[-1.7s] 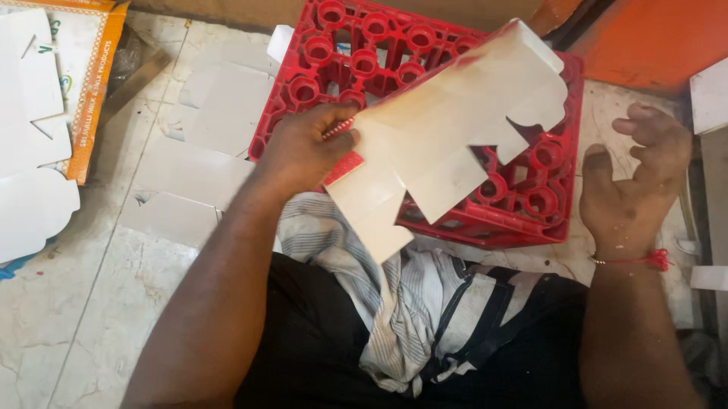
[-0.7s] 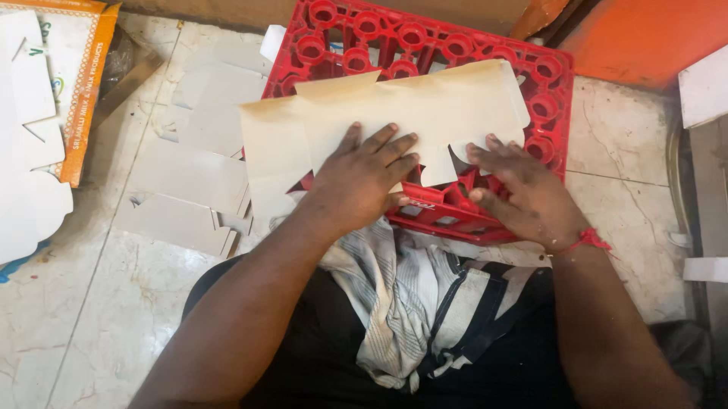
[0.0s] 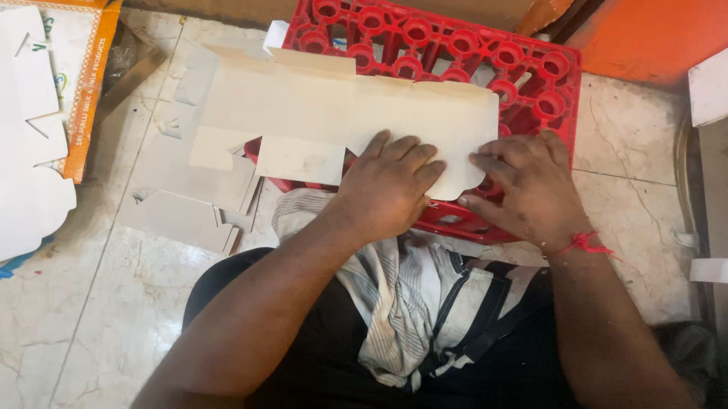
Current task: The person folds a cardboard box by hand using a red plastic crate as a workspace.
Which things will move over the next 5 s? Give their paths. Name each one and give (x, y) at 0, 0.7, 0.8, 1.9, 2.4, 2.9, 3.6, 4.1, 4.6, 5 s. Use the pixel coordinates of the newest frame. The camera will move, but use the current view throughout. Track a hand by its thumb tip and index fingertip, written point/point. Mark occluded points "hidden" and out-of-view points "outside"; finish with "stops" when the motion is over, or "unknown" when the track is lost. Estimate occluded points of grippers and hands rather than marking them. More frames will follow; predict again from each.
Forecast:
red and white cardboard box: (347, 119) (340, 118) (339, 119) (392, 119) (389, 126) (384, 129) (400, 129) (402, 130) (404, 132) (414, 132)
left hand: (425, 204)/(440, 163) (434, 152)/(422, 135) (434, 151)/(420, 133) (423, 209)/(411, 134) (433, 181)/(431, 175) (427, 153)/(410, 126) (408, 161)/(389, 115) (401, 154)/(399, 122) (398, 154)/(409, 130) (399, 158)/(408, 133)
right hand: (467, 203)/(475, 161) (469, 154)/(474, 144) (456, 164)/(461, 148) (462, 190)/(486, 140) (469, 181)/(497, 140) (456, 194)/(489, 147) (422, 218)/(444, 151) (423, 215)/(436, 157) (410, 214)/(406, 167) (432, 202)/(440, 161)

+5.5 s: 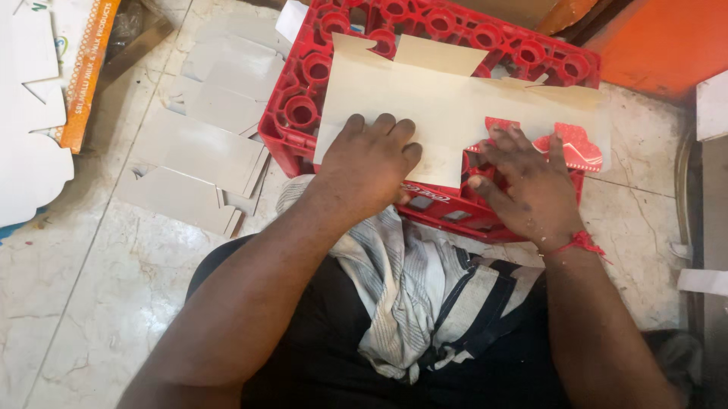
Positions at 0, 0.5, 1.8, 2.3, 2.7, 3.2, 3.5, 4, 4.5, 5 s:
red and white cardboard box: (461, 111) (467, 107) (481, 132) (483, 122) (485, 123) (489, 124) (499, 131) (528, 124) (514, 118) (509, 117)
left hand: (406, 198)/(407, 159) (409, 146)/(421, 128) (395, 147)/(400, 102) (368, 185)/(386, 133) (391, 138)/(390, 101) (387, 136)/(375, 113) (383, 145)/(385, 129) (425, 165)/(420, 158) (431, 187)/(421, 175) (432, 181)/(418, 174)
right hand: (471, 183)/(485, 148) (477, 180)/(487, 152) (385, 212)/(418, 142) (396, 210)/(408, 141) (401, 207)/(413, 145) (406, 197)/(412, 144) (419, 185)/(434, 147) (469, 153)/(465, 155) (459, 163)/(465, 162) (449, 165)/(465, 164)

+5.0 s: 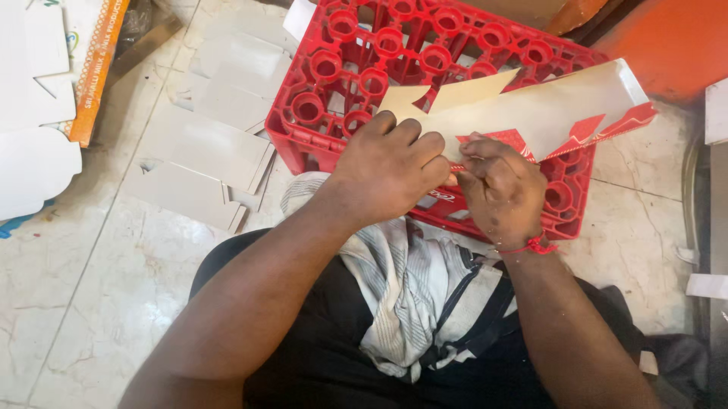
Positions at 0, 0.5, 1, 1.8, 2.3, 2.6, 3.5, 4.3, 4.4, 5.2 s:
red and white cardboard box: (518, 116) (528, 107) (526, 100) (526, 98) (591, 120) (629, 131) (461, 99) (503, 111) (487, 125) (523, 107)
left hand: (438, 179)/(424, 173) (431, 171)/(422, 166) (446, 173)/(419, 165) (424, 169)/(416, 154) (464, 268)/(434, 236) (465, 223)/(441, 201) (418, 44)/(416, 26) (490, 216)/(491, 103) (503, 224)/(506, 113) (451, 134)/(428, 78)
right hand: (455, 164)/(471, 164) (458, 167)/(475, 153) (483, 158)/(514, 145) (464, 166)/(484, 141) (587, 128)/(633, 115) (609, 138)/(625, 125) (465, 208)/(483, 169) (477, 130)/(519, 81) (500, 123)/(540, 92) (617, 81)/(604, 92)

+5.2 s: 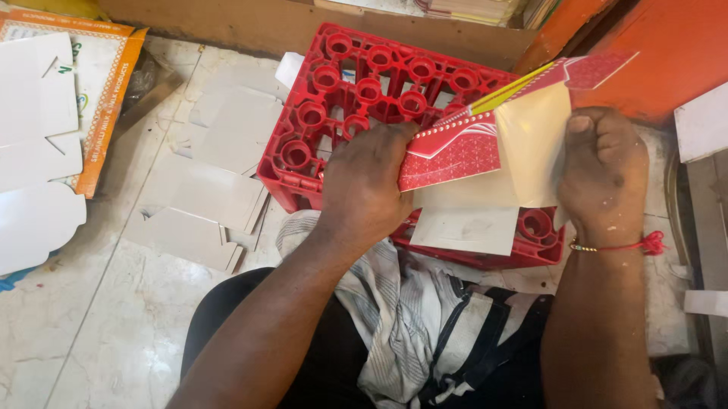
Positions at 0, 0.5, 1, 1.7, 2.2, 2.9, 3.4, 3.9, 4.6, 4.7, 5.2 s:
red and white cardboard box: (500, 148) (518, 160) (474, 143) (463, 147) (463, 171) (471, 164) (432, 135) (505, 148) (415, 107) (415, 107) (401, 115)
left hand: (438, 174)/(413, 128) (433, 195)/(432, 142) (430, 188)/(427, 137) (382, 130)/(343, 78) (397, 153)/(393, 122) (473, 234)/(457, 194) (443, 177)/(433, 146) (419, 145)/(382, 89) (392, 119)/(361, 91) (412, 136)/(380, 97) (445, 174)/(430, 147)
right hand: (582, 121)/(573, 130) (591, 133)/(607, 124) (515, 153)/(514, 125) (531, 163)/(523, 156) (527, 147)/(539, 146) (481, 244)/(471, 220) (494, 175)/(498, 168) (655, 151)/(634, 134) (524, 138)/(535, 130) (541, 138)/(559, 134) (506, 148)/(527, 152)

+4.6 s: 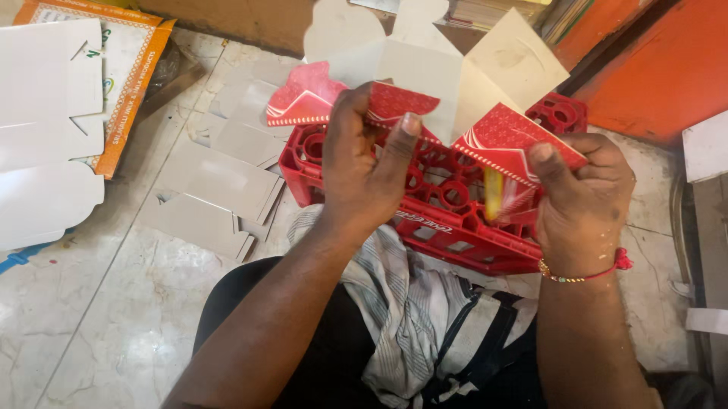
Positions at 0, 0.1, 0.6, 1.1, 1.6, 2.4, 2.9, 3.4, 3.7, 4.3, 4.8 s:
red and white cardboard box: (438, 108) (438, 108) (423, 116) (430, 120) (444, 148) (428, 197) (432, 215) (438, 232) (430, 232) (439, 108) (448, 107)
left hand: (416, 119)/(387, 89) (435, 136)/(405, 96) (464, 175)/(452, 147) (470, 193)/(464, 163) (458, 221)/(451, 191) (410, 156)/(384, 138) (427, 160)/(431, 141) (449, 187)/(455, 177) (460, 186)/(439, 179) (495, 220)/(475, 169) (437, 149)/(442, 132)
right hand: (544, 145)/(554, 137) (561, 145)/(579, 142) (523, 153)/(544, 159) (498, 181)/(518, 179) (537, 142)/(562, 135) (505, 165)/(514, 152) (483, 185)/(470, 183) (504, 176)/(496, 169) (481, 186)/(477, 175) (520, 155)/(528, 132) (470, 175)/(507, 122)

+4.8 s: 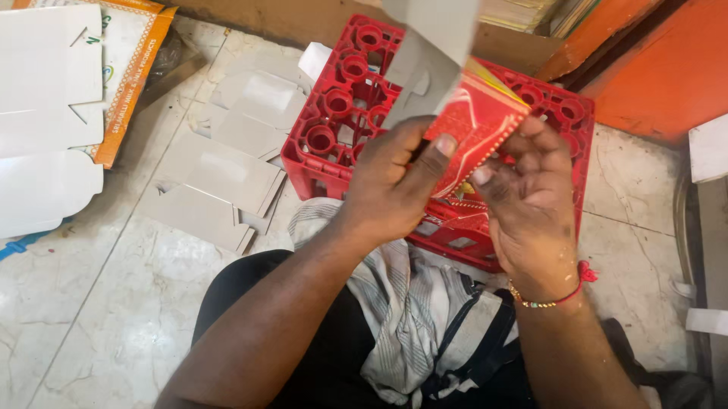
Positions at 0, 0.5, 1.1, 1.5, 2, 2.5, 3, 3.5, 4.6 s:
red and white cardboard box: (461, 102) (522, 92) (565, 89) (556, 86) (547, 95) (538, 101) (537, 113) (511, 153) (434, 99)
left hand: (449, 144)/(453, 128) (483, 187)/(509, 131) (463, 180)/(455, 151) (441, 145)/(433, 131) (451, 160)/(443, 143) (450, 171)/(452, 154) (395, 96)/(376, 76) (446, 217)/(446, 141) (436, 154)/(400, 110)
right hand: (481, 172)/(520, 119) (485, 180)/(536, 112) (610, 128)/(564, 133) (576, 129)/(551, 112) (495, 151)/(526, 124) (476, 159)/(510, 133) (540, 188)/(560, 107) (545, 166)/(512, 140) (460, 177)/(464, 163)

